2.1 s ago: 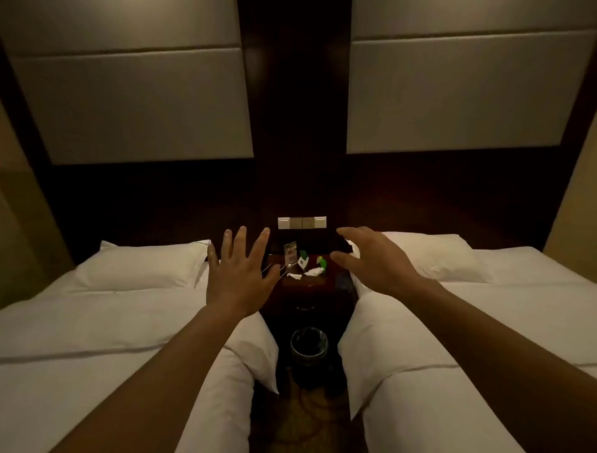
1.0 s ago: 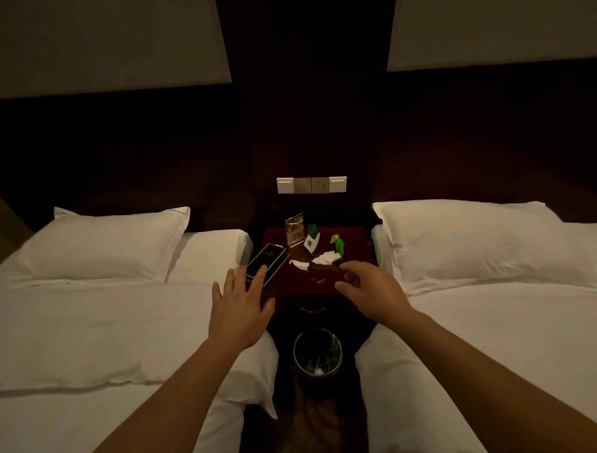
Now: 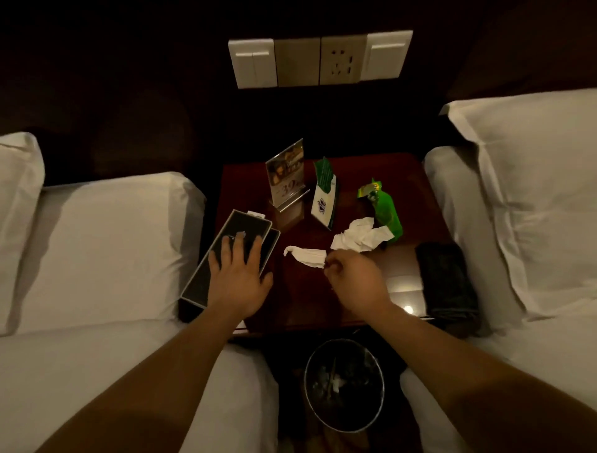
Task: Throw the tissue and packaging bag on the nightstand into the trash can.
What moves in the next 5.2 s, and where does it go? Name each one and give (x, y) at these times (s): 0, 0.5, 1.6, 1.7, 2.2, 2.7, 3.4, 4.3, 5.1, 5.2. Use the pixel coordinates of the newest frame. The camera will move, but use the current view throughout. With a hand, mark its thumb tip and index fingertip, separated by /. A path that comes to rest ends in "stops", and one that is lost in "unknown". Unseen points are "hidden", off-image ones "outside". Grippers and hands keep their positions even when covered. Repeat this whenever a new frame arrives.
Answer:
small white tissue: (307, 256) (295, 255) (338, 371) (338, 371) (338, 371) hidden hidden hidden hidden hidden
large crumpled white tissue: (361, 236) (361, 236) (361, 236) (361, 236) (350, 250) (338, 382) (351, 375) stops
green packaging bag: (383, 209) (383, 209) (383, 209) (383, 209) (383, 209) (383, 209) (386, 212) (344, 267) (329, 385) (329, 383)
right hand: (327, 269)/(326, 261) (310, 263)/(302, 254) (354, 256)/(352, 238) (352, 244)/(348, 220) (361, 252)/(357, 244) (343, 383)/(336, 372) (391, 231)/(400, 223) (371, 301)/(370, 299) (369, 406)/(360, 396) (363, 406)/(356, 389)

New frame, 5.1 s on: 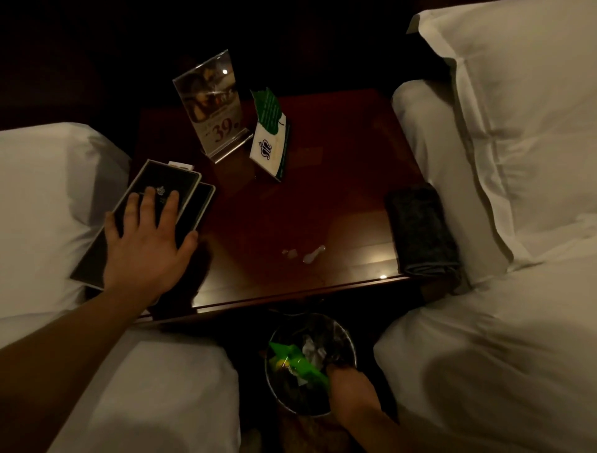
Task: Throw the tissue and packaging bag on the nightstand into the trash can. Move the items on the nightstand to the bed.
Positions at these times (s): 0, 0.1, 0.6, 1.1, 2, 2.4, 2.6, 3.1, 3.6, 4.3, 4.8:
green packaging bag: (298, 364) (297, 363) (292, 349) stops
black leather folder: (143, 229) (143, 229) (143, 229) (153, 233) (145, 227) (127, 223) (97, 224) outside outside hidden hidden
white card with green leaf: (270, 136) (270, 136) (270, 136) (266, 128) (280, 143) (264, 168) (241, 173) (170, 220) outside outside outside
left hand: (193, 229)/(169, 193) (193, 229)/(169, 193) (181, 225)/(169, 195) (138, 234)/(114, 232) (157, 233)/(148, 231) (140, 235)/(128, 221) (120, 233)/(115, 220) (22, 337)/(26, 322) outside unknown
right hand: (338, 386)/(328, 375) (331, 386)/(324, 367) (312, 322)/(303, 312) (255, 147)/(248, 150) (276, 143)/(264, 137) (259, 157)/(255, 145) (219, 158)/(218, 143) (132, 213)/(135, 203) outside unknown

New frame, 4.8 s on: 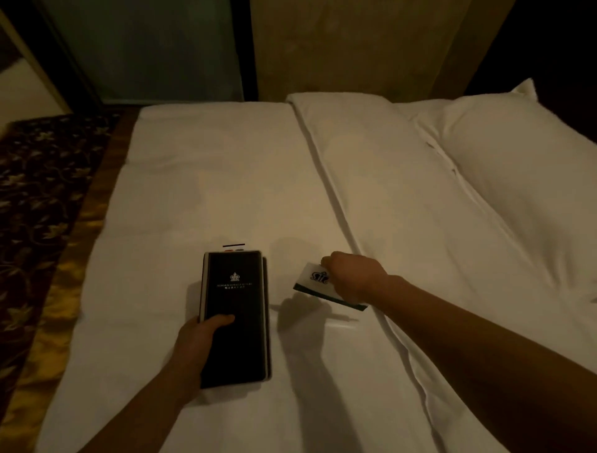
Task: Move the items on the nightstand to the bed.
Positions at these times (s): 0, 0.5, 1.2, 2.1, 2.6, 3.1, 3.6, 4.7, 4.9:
black leather folder: (234, 318) (228, 307) (229, 306) (219, 298) stops
white card with green leaf: (326, 286) (301, 278) (308, 273) (318, 273) stops
left hand: (234, 321)/(232, 317) (229, 307)/(218, 304) (261, 317)/(227, 280) (490, 361)/(464, 286) outside outside outside outside outside
right hand: (335, 280)/(327, 269) (312, 276)/(300, 262) (333, 270)/(322, 250) (542, 367)/(547, 335) outside outside outside outside outside

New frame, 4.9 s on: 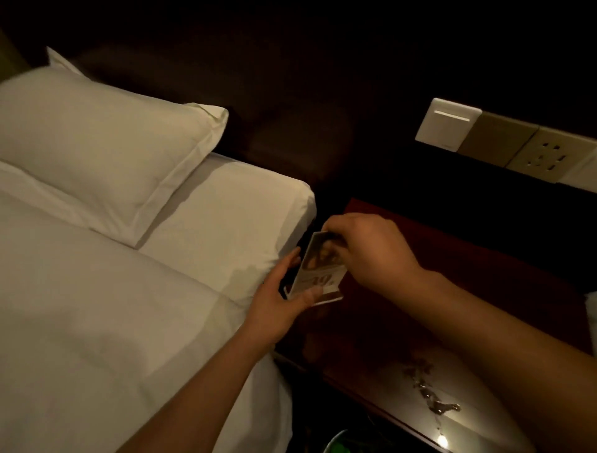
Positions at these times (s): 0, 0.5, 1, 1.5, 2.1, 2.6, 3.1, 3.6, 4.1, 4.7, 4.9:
clear acrylic sign stand: (319, 269) (32, 378) outside outside outside outside outside outside hidden hidden hidden
left hand: (322, 286)/(304, 250) outside outside outside outside outside outside (88, 368)/(58, 312) (306, 329)/(289, 279) (361, 327)/(355, 290) (362, 321)/(360, 294)
right hand: (329, 242)/(322, 237) (7, 361)/(6, 311) outside outside outside outside outside (101, 357)/(118, 315) (335, 327)/(340, 293) (431, 319)/(436, 294) (443, 334)/(451, 310)

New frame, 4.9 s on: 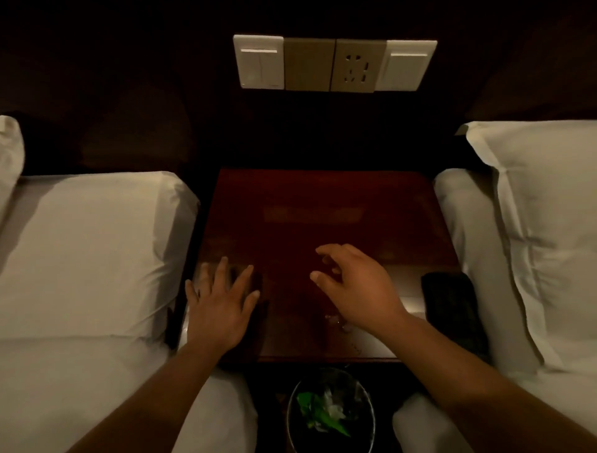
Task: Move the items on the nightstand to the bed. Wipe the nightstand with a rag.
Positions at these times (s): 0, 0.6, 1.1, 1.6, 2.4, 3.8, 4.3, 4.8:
dark rag: (454, 313) (442, 314) (386, 308) (400, 316) (353, 276) (254, 280) (256, 265) (381, 290)
left hand: (255, 290)/(249, 264) (254, 303)/(249, 274) (253, 300)/(249, 272) (253, 302)/(249, 272) (253, 301)/(248, 272) (236, 295)/(226, 275) (221, 289)/(206, 268) (249, 302)/(231, 274)
right hand: (313, 270)/(316, 244) (431, 315)/(445, 290) (386, 311)/(384, 298) (403, 333)/(414, 310) (345, 285)/(346, 262) (250, 312)/(250, 279) (246, 294)/(254, 260) (377, 299)/(392, 281)

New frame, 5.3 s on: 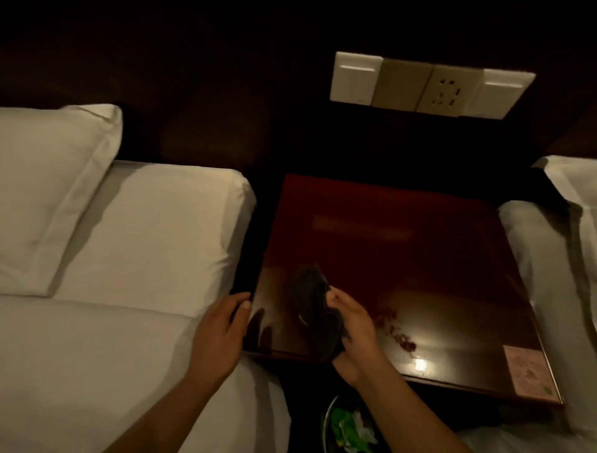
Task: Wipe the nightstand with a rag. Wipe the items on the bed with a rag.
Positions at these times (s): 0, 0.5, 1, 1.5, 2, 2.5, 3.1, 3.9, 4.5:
dark rag: (317, 309) (183, 303) outside outside hidden hidden hidden hidden hidden
left hand: (245, 301)/(251, 293) (100, 347)/(78, 311) outside unknown
right hand: (327, 295)/(312, 290) (182, 271)/(165, 272) outside outside unknown

